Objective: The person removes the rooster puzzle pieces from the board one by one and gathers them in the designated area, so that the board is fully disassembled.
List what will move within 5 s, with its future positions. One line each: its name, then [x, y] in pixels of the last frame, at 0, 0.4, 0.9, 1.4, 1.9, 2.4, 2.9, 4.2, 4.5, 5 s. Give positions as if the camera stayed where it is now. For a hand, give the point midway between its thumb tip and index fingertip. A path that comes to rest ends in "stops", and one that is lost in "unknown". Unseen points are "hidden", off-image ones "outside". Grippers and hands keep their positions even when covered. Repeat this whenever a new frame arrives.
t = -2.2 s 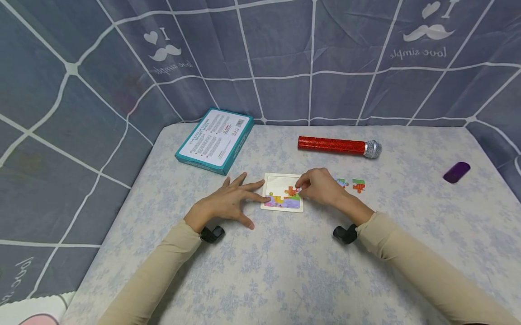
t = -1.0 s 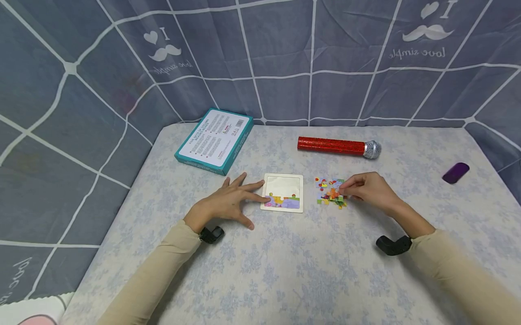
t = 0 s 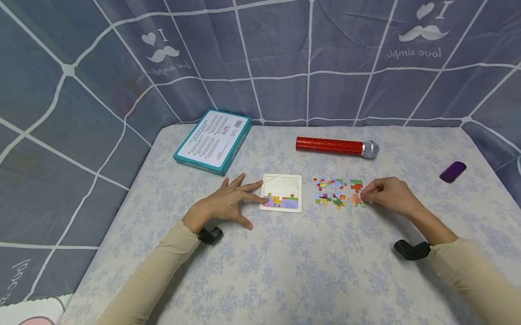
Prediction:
pink-purple corner puzzle piece: [268, 202] [268, 202] [268, 202] [268, 202] [268, 202] [269, 201] [268, 200] [323, 217] stops
left hand: [257, 215] [258, 215] [257, 216] [257, 216] [255, 212] [257, 204] [258, 201] unknown
right hand: [359, 198] [360, 198] [332, 187] [279, 194] [271, 199] [270, 199] [270, 198] [326, 214] stops

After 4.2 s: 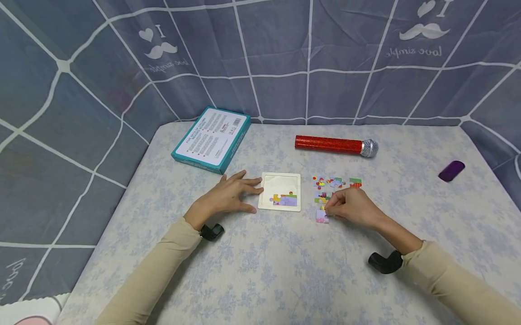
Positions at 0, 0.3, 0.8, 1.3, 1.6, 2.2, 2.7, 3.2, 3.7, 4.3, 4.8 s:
yellow and purple puzzle piece: [277, 200] [277, 200] [277, 200] [277, 200] [277, 200] [277, 201] [276, 201] [291, 200] [334, 216] [340, 218] [339, 219]
right hand: [325, 213] [324, 214] [324, 212] [294, 197] [281, 196] [281, 200] [281, 198] [295, 198] [336, 213] [341, 215] [341, 214]

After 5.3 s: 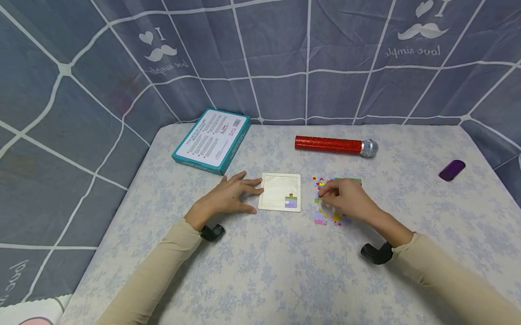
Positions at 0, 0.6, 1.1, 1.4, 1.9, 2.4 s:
green and purple corner puzzle piece: [291, 201] [291, 201] [290, 203] [291, 203] [322, 207] [360, 219]
right hand: [320, 198] [290, 193] [290, 196] [291, 196] [323, 202] [358, 211]

